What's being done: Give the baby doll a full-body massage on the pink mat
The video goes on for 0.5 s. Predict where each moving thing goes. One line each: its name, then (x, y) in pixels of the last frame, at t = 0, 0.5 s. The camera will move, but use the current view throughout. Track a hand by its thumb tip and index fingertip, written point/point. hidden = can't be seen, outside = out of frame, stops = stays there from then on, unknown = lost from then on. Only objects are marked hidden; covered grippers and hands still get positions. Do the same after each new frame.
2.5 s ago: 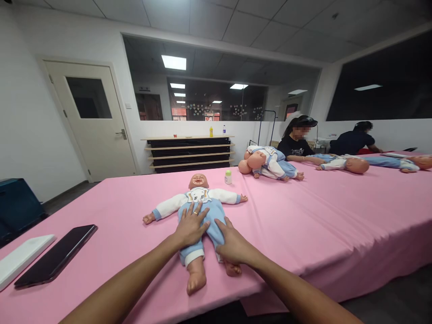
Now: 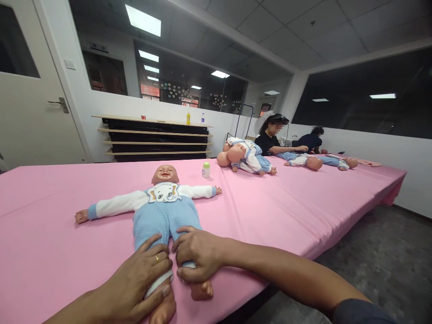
left hand: (169, 284)/(172, 284) (144, 282)/(150, 278)
right hand: (180, 274)/(185, 270) (183, 264)/(197, 259)

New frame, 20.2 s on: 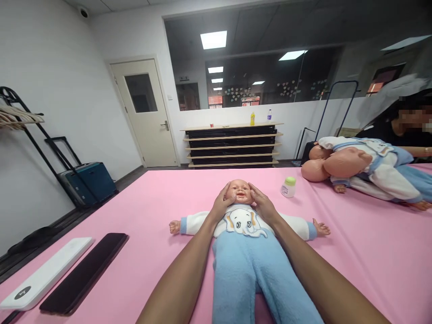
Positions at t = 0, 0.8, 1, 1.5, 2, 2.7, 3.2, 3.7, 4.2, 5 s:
right hand: (250, 193)/(250, 183) (244, 200)/(250, 183) (253, 192)/(250, 183) (252, 193)/(250, 184) (251, 193)/(250, 183) (245, 200)/(251, 183) (245, 199)/(250, 183) (245, 197)/(250, 183) (249, 192)/(249, 183) (245, 197)/(251, 183)

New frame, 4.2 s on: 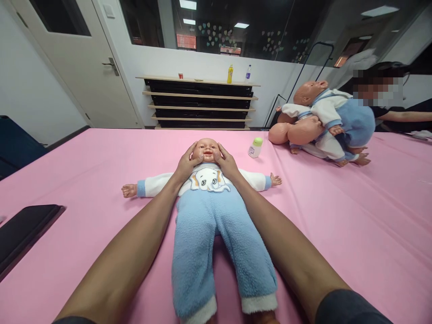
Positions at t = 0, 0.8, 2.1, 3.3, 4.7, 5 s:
right hand: (216, 151)/(218, 142) (212, 156)/(220, 142) (219, 150)/(219, 142) (209, 159)/(220, 142) (214, 154)/(219, 142) (214, 154)/(219, 142)

